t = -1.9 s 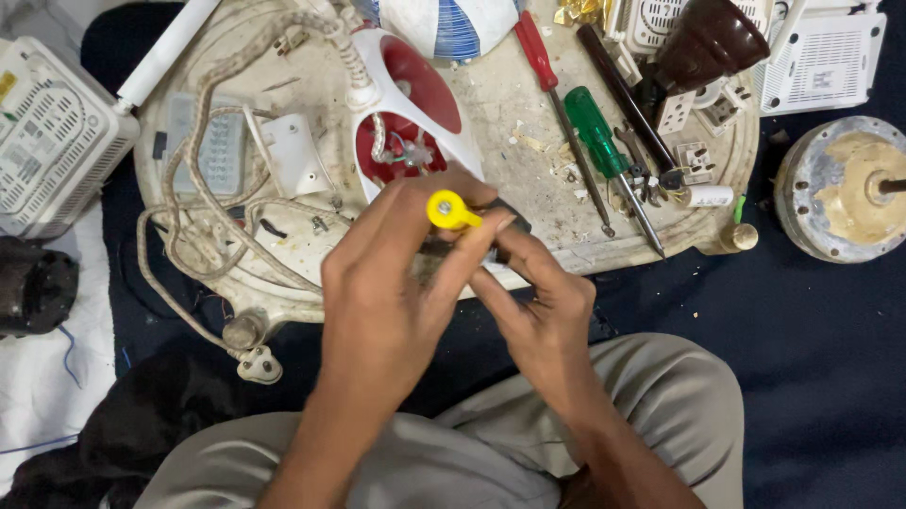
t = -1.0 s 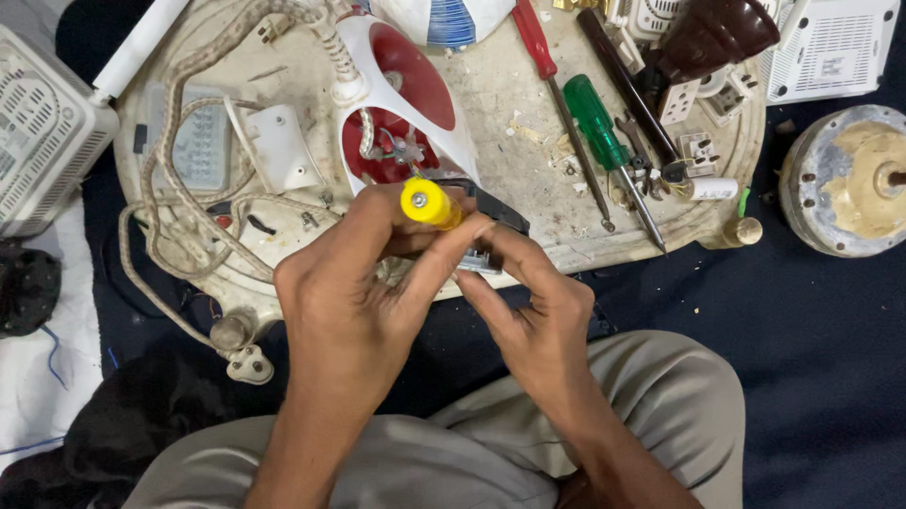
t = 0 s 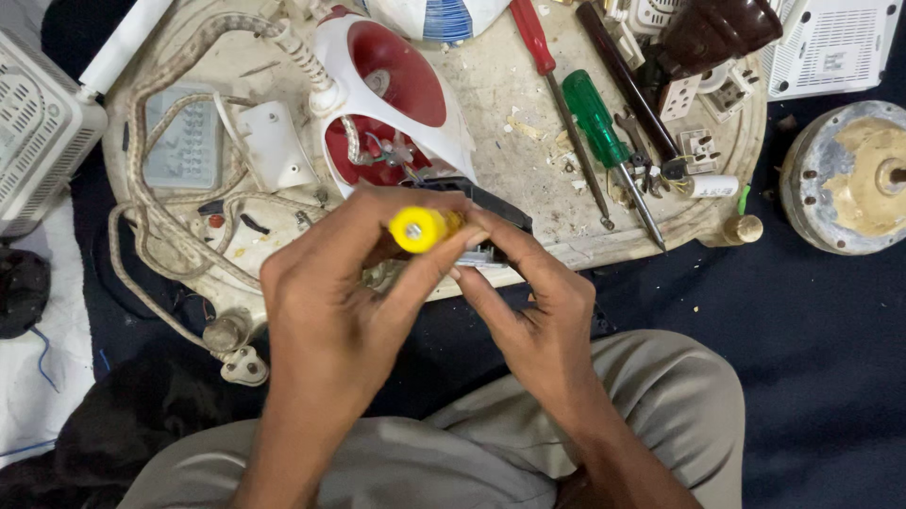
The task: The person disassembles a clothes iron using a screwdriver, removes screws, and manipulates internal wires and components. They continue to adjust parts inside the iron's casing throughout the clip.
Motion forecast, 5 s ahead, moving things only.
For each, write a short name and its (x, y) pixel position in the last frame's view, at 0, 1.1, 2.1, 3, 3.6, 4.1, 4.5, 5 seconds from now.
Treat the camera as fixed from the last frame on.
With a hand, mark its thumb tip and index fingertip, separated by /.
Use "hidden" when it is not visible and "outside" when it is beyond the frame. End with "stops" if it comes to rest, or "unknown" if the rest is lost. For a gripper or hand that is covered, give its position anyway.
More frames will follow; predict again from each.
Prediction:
yellow tester screwdriver: (425, 228) (421, 216) (451, 221) (332, 185) (424, 205) (428, 209) (425, 209) (407, 192)
red and white iron housing with cord: (388, 106) (405, 108) (398, 107) (372, 93) (373, 114) (369, 113) (367, 112) (372, 105)
dark metal iron soleplate assembly: (484, 233) (476, 251) (495, 255) (444, 246) (467, 257) (471, 252) (479, 245) (487, 240)
left hand: (463, 236)/(445, 203) (458, 247)/(470, 194) (469, 256)/(487, 205) (405, 197)/(337, 114) (461, 236)/(425, 138) (448, 243)/(439, 115) (440, 245)/(434, 130) (436, 220)/(401, 106)
right hand: (462, 271)/(481, 211) (464, 279)/(491, 208) (477, 271)/(489, 213) (451, 284)/(463, 203) (497, 273)/(500, 215) (489, 270)/(494, 205) (499, 257)/(498, 196) (517, 240)/(524, 185)

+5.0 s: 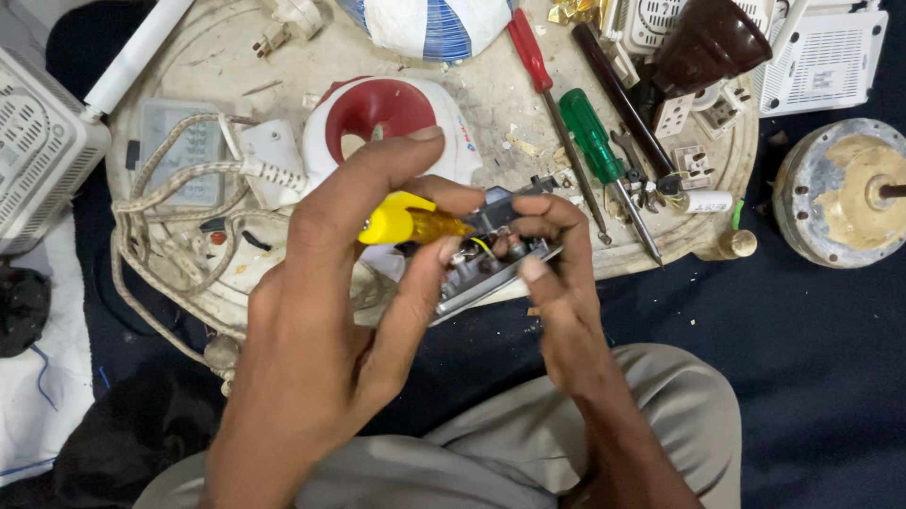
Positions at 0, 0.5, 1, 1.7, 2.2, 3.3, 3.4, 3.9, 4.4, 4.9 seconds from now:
yellow tester screwdriver: (415, 222) (421, 220) (417, 219) (345, 230) (381, 223) (427, 214) (436, 214) (434, 210) (472, 220) (482, 218)
red and white iron housing with cord: (379, 134) (381, 134) (372, 141) (338, 292) (285, 207) (274, 225) stops
dark metal iron soleplate assembly: (488, 257) (503, 248) (501, 227) (457, 228) (453, 235) (497, 249) (500, 255) (498, 252) (447, 243) (411, 196)
left hand: (442, 247)/(409, 142) (447, 246)/(417, 146) (447, 241)/(411, 156) (402, 242)/(337, 173) (424, 238)/(371, 187) (466, 260)/(419, 173) (473, 261)/(429, 173) (477, 254)/(430, 159) (474, 274)/(482, 172) (473, 269)/(463, 202)
right hand: (518, 259)/(525, 203) (437, 305)/(565, 178) (492, 303)/(546, 146) (483, 260)/(479, 201) (488, 267)/(475, 216) (483, 269)/(471, 215) (481, 270)/(467, 218) (482, 271)/(471, 220) stops

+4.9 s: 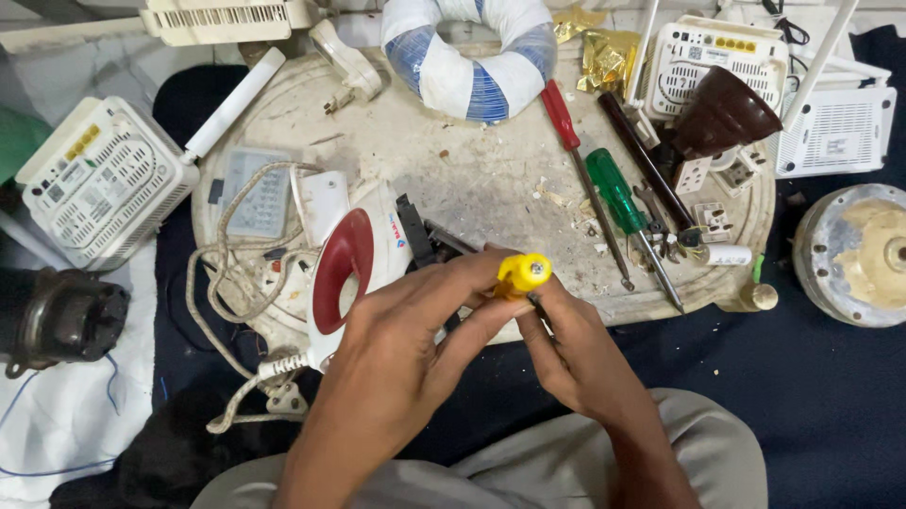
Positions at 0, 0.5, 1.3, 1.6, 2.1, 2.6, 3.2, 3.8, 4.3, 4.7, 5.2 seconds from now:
yellow tester screwdriver: (521, 274) (506, 259) (500, 257) (500, 265) (497, 258) (500, 235) (510, 234) (524, 245) (532, 244) (531, 235) (518, 231)
dark metal iron soleplate assembly: (453, 247) (456, 302) (443, 309) (450, 302) (463, 233) (460, 223) (457, 221) (473, 293) (474, 289) (474, 284) (475, 278)
left hand: (511, 317)/(505, 259) (514, 302)/(487, 254) (513, 300)/(477, 273) (519, 302)/(487, 272) (508, 306)/(494, 271) (509, 293)/(512, 259) (498, 300)/(505, 252) (523, 284)/(498, 246) (531, 279)/(508, 237) (540, 280)/(505, 235) (533, 278)/(493, 233)
right hand: (517, 316)/(508, 270) (509, 327)/(506, 274) (512, 322)/(495, 299) (509, 315)/(502, 307) (520, 311)/(518, 256) (522, 308)/(521, 255) (518, 307)/(522, 253) (525, 306)/(518, 275) (523, 295)/(525, 262) (526, 300)/(521, 270) (528, 298)/(522, 259)

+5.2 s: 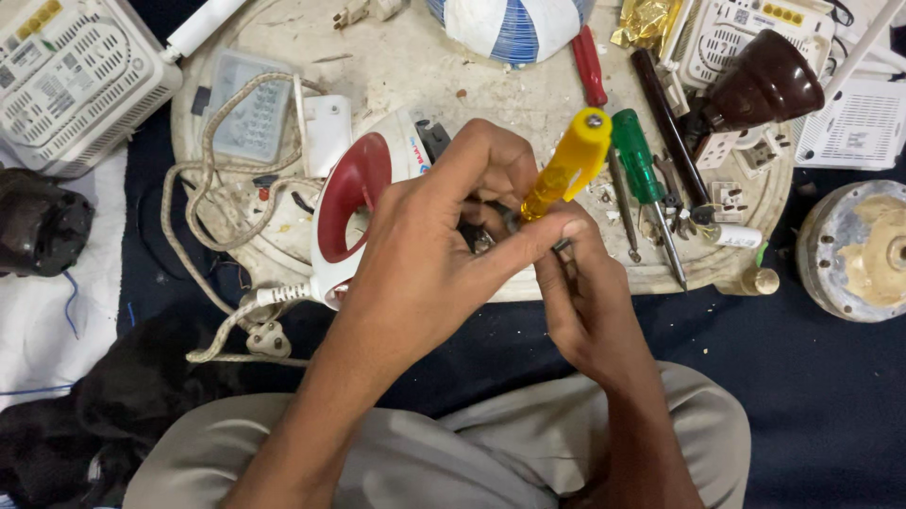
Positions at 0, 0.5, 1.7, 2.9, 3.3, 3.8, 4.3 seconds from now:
yellow tester screwdriver: (566, 168) (573, 167) (502, 143) (538, 198) (437, 119) (474, 167) (539, 280)
red and white iron housing with cord: (360, 199) (360, 199) (360, 199) (360, 199) (436, 269) (385, 171) (436, 163)
dark metal iron soleplate assembly: (488, 229) (494, 232) (526, 211) (494, 176) (511, 190) (541, 184) (577, 156)
left hand: (579, 223)/(534, 170) (588, 233)/(562, 158) (511, 212)/(499, 196) (513, 233)/(486, 214) (458, 171)/(453, 174) (483, 221)/(483, 210) (507, 309)/(501, 280)
right hand: (542, 255)/(543, 213) (545, 256)/(551, 196) (534, 242)/(546, 177) (529, 244)/(538, 182) (537, 230)/(548, 165) (562, 213)/(590, 157) (596, 203)/(640, 144)

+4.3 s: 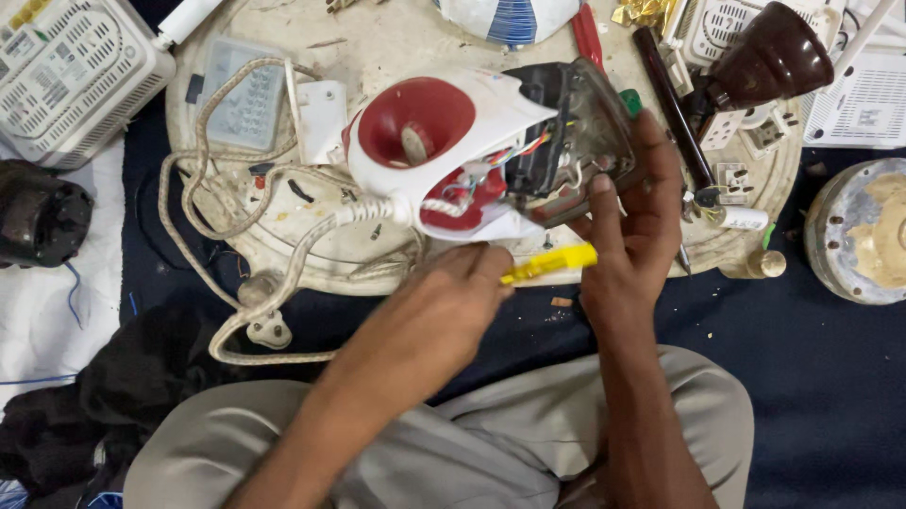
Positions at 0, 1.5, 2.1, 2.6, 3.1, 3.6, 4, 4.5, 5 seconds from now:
yellow tester screwdriver: (541, 266) (538, 230) (420, 186) (417, 199) (414, 229) (419, 243) (433, 253) (425, 246) (435, 255)
red and white iron housing with cord: (432, 144) (450, 120) (435, 114) (437, 107) (450, 110) (451, 107) (454, 99) stops
dark metal iron soleplate assembly: (580, 139) (592, 129) (573, 135) (569, 143) (572, 153) (573, 150) (576, 147) (566, 145) (564, 146)
left hand: (508, 296)/(501, 266) (519, 248)/(511, 198) (460, 187)/(443, 160) (451, 193)/(435, 167) (456, 208)/(434, 174) (461, 215)/(441, 181) (461, 237)/(455, 185) (461, 219)/(449, 176) (457, 236)/(460, 183)
right hand: (600, 187)/(645, 124) (538, 182)/(593, 128) (477, 226)/(521, 163) (472, 230)/(492, 194) stops

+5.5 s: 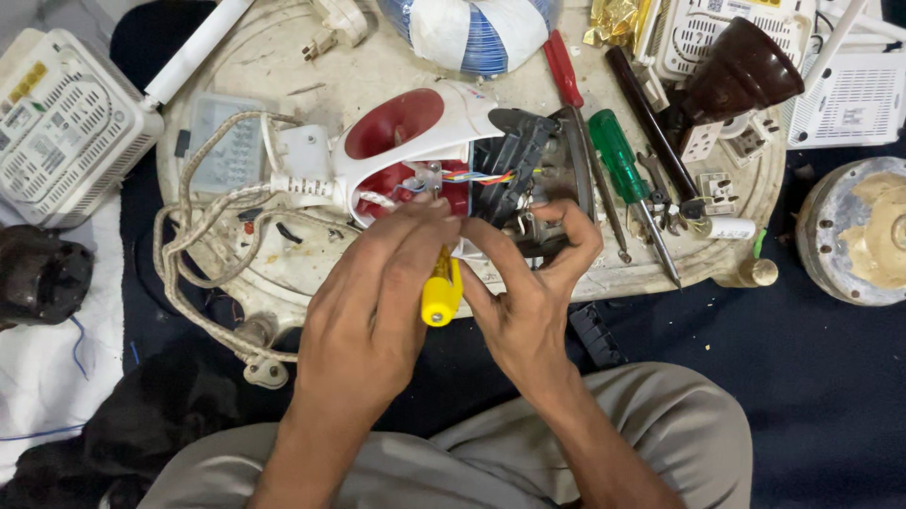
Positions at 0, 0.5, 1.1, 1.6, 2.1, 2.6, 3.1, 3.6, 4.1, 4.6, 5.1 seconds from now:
yellow tester screwdriver: (442, 287) (445, 302) (469, 311) (437, 286) (481, 257) (500, 244) (489, 261) (486, 285) (482, 269) (481, 258) (482, 261)
red and white iron housing with cord: (408, 146) (403, 149) (405, 146) (405, 153) (409, 147) (408, 141) (404, 142) (399, 145) (393, 169) (402, 174) (410, 182)
dark metal iron soleplate assembly: (535, 177) (530, 175) (533, 175) (530, 177) (532, 172) (516, 174) (516, 174) (516, 174) (516, 174) (526, 164) (538, 195)
left hand: (425, 271)/(440, 218) (433, 272)/(440, 237) (447, 277)/(451, 237) (431, 267)/(419, 241) (446, 234)/(444, 191) (444, 233)/(461, 189) (418, 201)/(385, 128) (438, 201)/(412, 127) (441, 209)/(402, 130) (441, 202)/(403, 137) (453, 216)/(417, 148)
right hand: (456, 268)/(474, 230) (457, 267)/(472, 229) (461, 268)/(477, 228) (449, 273)/(469, 236) (446, 273)/(470, 228) (482, 283)/(536, 214) (489, 271)/(513, 256) (474, 317)/(512, 286) (508, 288)/(471, 305) (506, 270)/(480, 297) (493, 304)/(519, 281)

